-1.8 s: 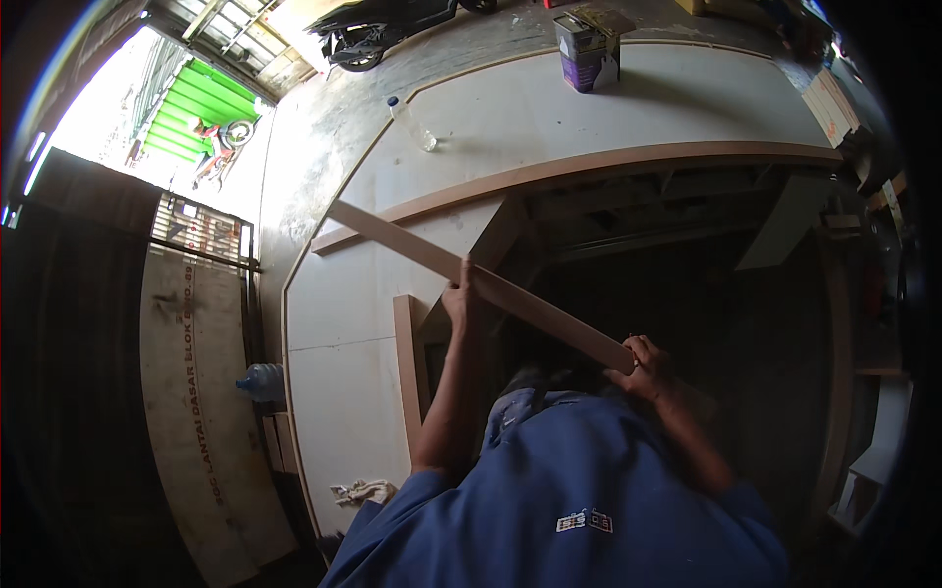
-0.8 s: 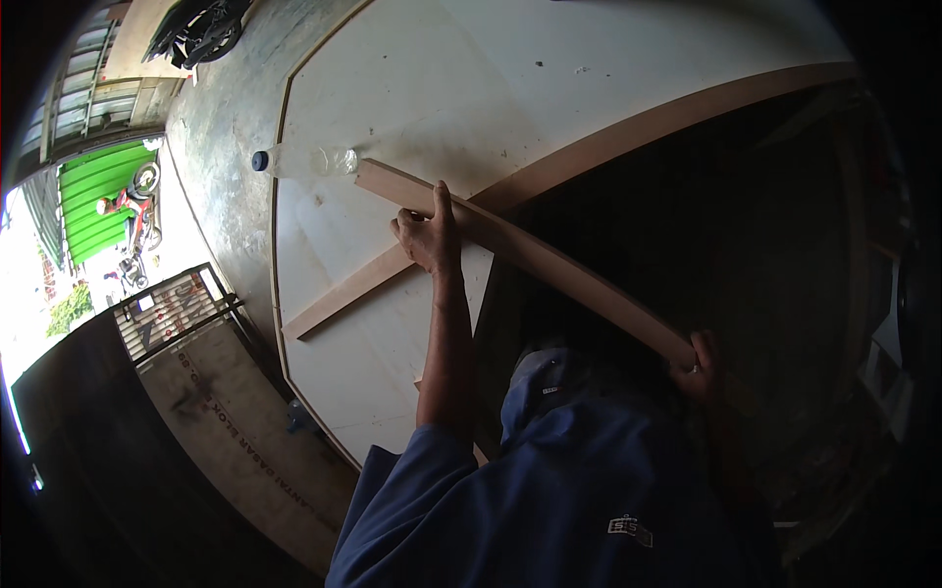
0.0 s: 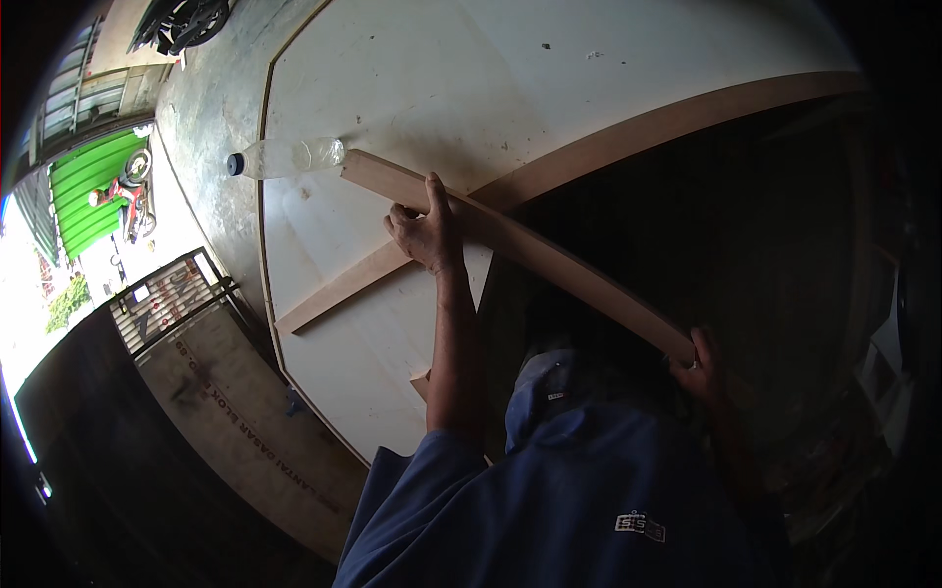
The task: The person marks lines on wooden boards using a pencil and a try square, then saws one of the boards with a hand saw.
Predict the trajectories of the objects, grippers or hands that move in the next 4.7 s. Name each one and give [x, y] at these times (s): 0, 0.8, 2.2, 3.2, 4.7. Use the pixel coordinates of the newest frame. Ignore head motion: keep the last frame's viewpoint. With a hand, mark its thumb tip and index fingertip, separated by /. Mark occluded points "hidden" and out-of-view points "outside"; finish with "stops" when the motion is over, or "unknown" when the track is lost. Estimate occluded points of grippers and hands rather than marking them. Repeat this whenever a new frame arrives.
short wooden board: [527, 247] [520, 244] [513, 244] [500, 233] [504, 233]
right hand: [676, 360]/[694, 331] [669, 367]/[688, 341] [639, 367]/[659, 343] [627, 350]/[646, 325] [625, 361]/[651, 325]

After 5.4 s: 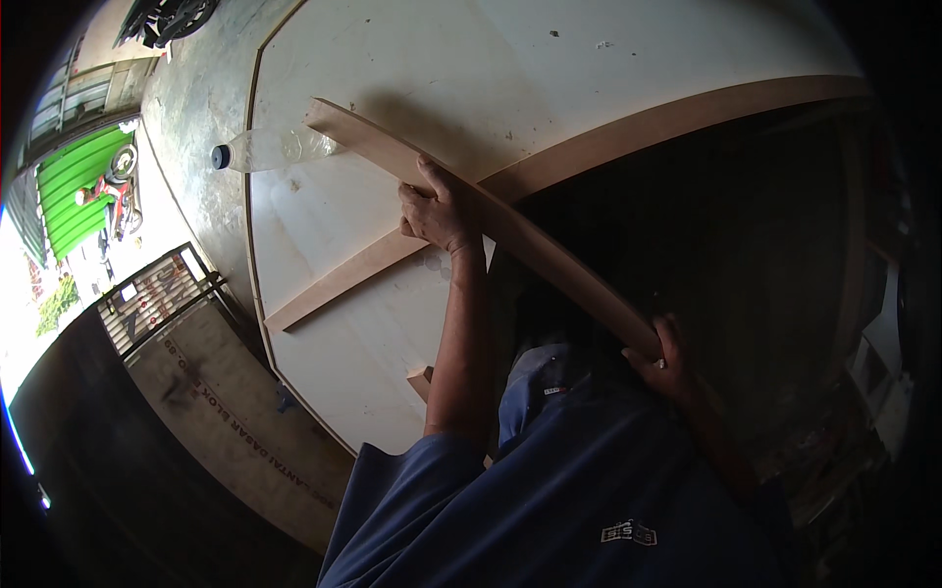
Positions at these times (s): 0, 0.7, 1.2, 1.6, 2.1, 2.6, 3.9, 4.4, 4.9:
red pencil: hidden hidden hidden hidden [558, 188] [526, 178] [523, 173] [549, 189] [538, 191]
right hand: [629, 354]/[654, 317] [626, 356]/[649, 322] [626, 355]/[650, 321] [630, 351]/[650, 316] [550, 179]/[540, 186] [509, 175]/[503, 181] [501, 167]/[510, 177] [524, 185]/[532, 192] [522, 186]/[524, 194]

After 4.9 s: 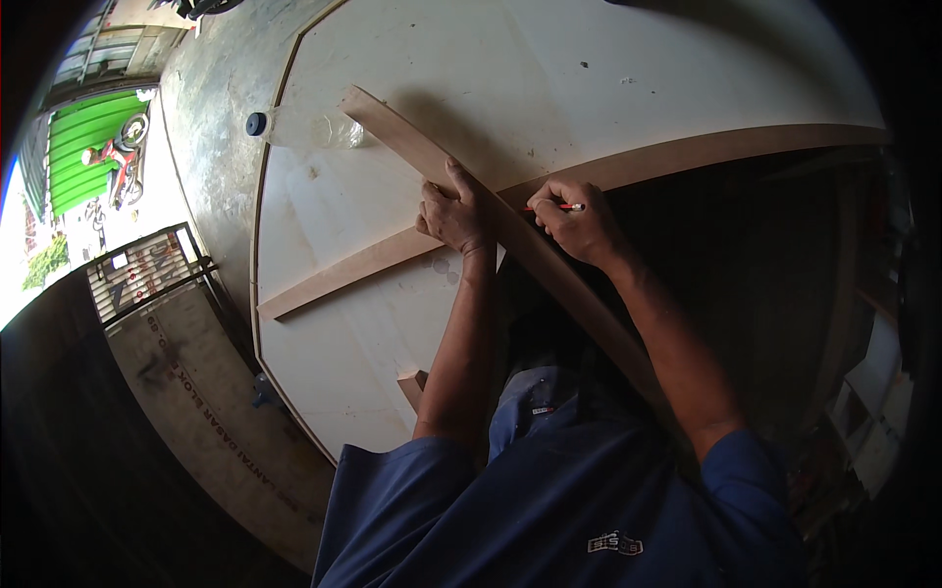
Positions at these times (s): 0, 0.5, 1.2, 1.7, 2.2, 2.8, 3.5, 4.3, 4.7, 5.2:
short wooden board: [523, 241] [522, 242] [520, 225] [807, 201] [834, 271] [800, 337] [734, 348] hidden hidden hidden
red pencil: [553, 207] [538, 195] hidden hidden hidden hidden hidden hidden hidden hidden
left hand: [451, 161]/[443, 185] [454, 162]/[437, 182] [456, 149]/[428, 160] [672, 313]/[652, 287] [551, 398]/[538, 403] [592, 406]/[579, 406] [623, 440]/[616, 442] [634, 450]/[631, 450] stops
right hand: [539, 201]/[540, 208] [515, 187]/[518, 194] [593, 344]/[611, 317] [758, 341]/[769, 334] [785, 337]/[791, 329] [770, 369]/[771, 366] [750, 378]/[758, 365] unknown

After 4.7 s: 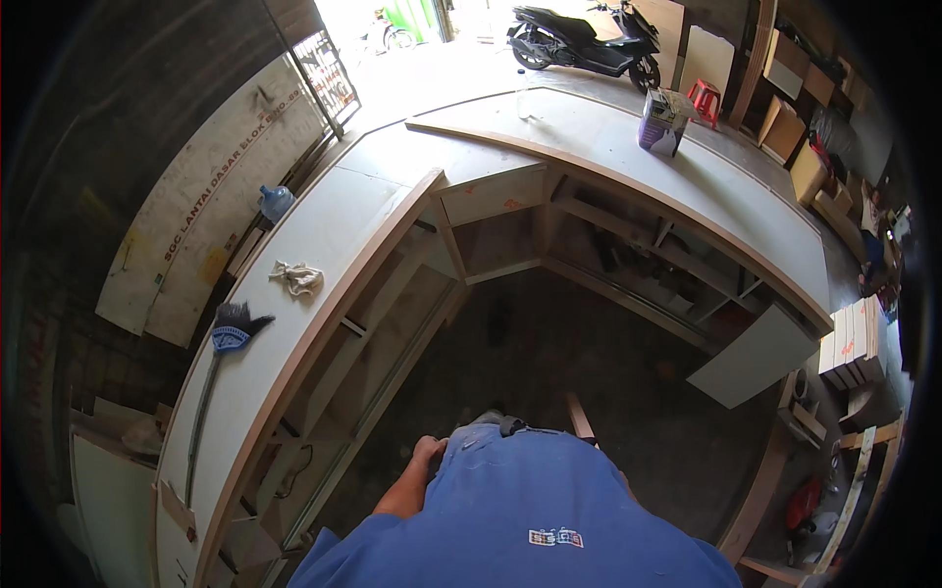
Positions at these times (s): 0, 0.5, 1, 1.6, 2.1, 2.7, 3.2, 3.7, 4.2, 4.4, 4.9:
short wooden board: hidden hidden hidden hidden hidden hidden hidden [613, 249] [575, 146] [600, 111] [604, 95]
long wooden board: [289, 370] [289, 370] [289, 370] [289, 370] [311, 375] [322, 366] stops
left hand: [449, 439]/[440, 449] [453, 428]/[444, 436] [448, 444]/[438, 455] [429, 227]/[413, 220] [424, 224]/[411, 211] [419, 224]/[411, 210] [450, 238]/[432, 228] [462, 326]/[444, 337] [482, 246]/[465, 254] [462, 261]/[451, 271] [471, 293]/[465, 309]

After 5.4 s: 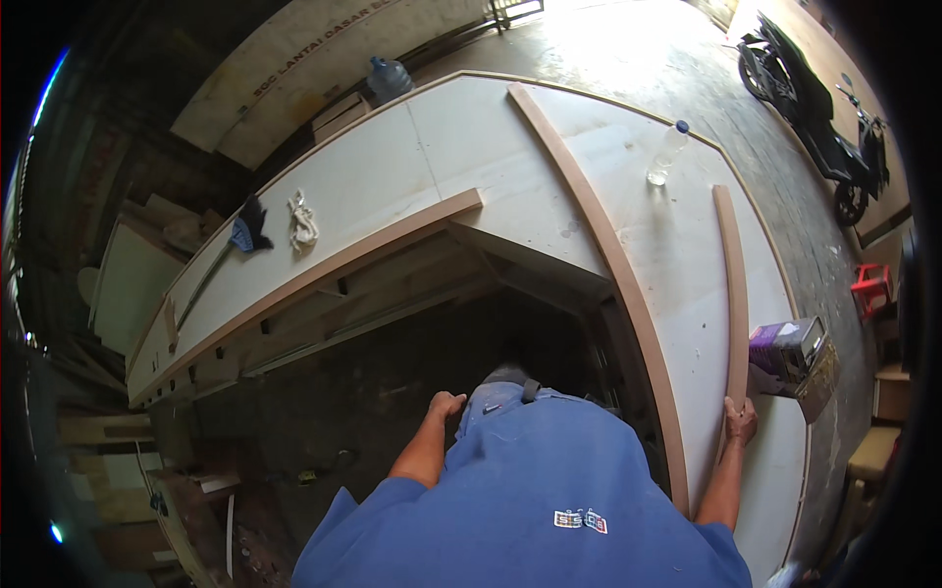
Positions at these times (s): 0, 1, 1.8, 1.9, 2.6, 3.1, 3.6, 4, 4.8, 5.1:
short wooden board: [737, 316] [747, 364] stops
red pencil: hidden hidden hidden [293, 307] [282, 266] [208, 300] [174, 331] [180, 329] [138, 370] [156, 414]
try square with red handle: hidden [172, 339] [172, 339] [172, 339] [172, 339] [172, 339] [172, 339] [177, 334] [141, 370] [155, 402]
left hand: [468, 393]/[458, 404] [307, 495]/[319, 479] [167, 577]/[139, 524] [158, 556]/[132, 506] [125, 491]/[102, 440] [122, 474]/[108, 430] [102, 450]/[92, 430] [100, 448]/[92, 439] [85, 404]/[86, 406] [110, 426]/[113, 421]
right hand: [730, 398]/[742, 401] [524, 380]/[524, 375] [364, 341]/[366, 336] [305, 331]/[299, 323] [292, 290]/[284, 278] [212, 310]/[211, 308] [179, 345]/[176, 338] [187, 341]/[183, 338] [136, 369]/[139, 355] [152, 409]/[158, 396]

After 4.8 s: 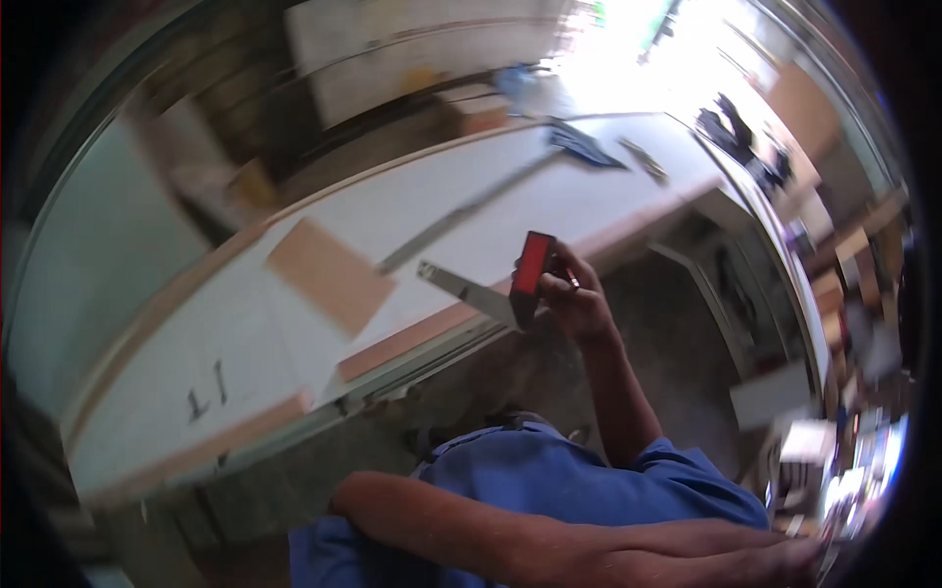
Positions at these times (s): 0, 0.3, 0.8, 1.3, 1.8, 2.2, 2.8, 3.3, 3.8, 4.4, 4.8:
long wooden board: [596, 245] [596, 245] [596, 245] [596, 245] [596, 245] [596, 245] [612, 229] [611, 231] [604, 248] [635, 255] [654, 268]
red pencil: [570, 276] [707, 328] [752, 349] [763, 335] [771, 293] hidden hidden hidden hidden hidden hidden
try square with red handle: [500, 306] [665, 328] [733, 333] [748, 288] [765, 265] [776, 258] [768, 219] [751, 190] [734, 181] [713, 174] [709, 172]
left hand: outside/[817, 487] [759, 432]/[764, 379] [707, 330]/[719, 308] [738, 289]/[727, 288] [761, 258]/[748, 259] [725, 200]/[717, 196] [698, 195]/[695, 185] [705, 177]/[698, 180] [707, 192]/[701, 184] [725, 191]/[714, 172] [723, 193]/[717, 178]
right hand: [549, 280]/[534, 243] [702, 321]/[691, 296] [753, 341]/[742, 327] [751, 330]/[758, 322] [764, 286]/[764, 286] [782, 275]/[781, 276] [776, 234]/[773, 236] [761, 204]/[759, 205] [737, 197]/[734, 198] [720, 193]/[717, 194] [721, 190]/[718, 193]

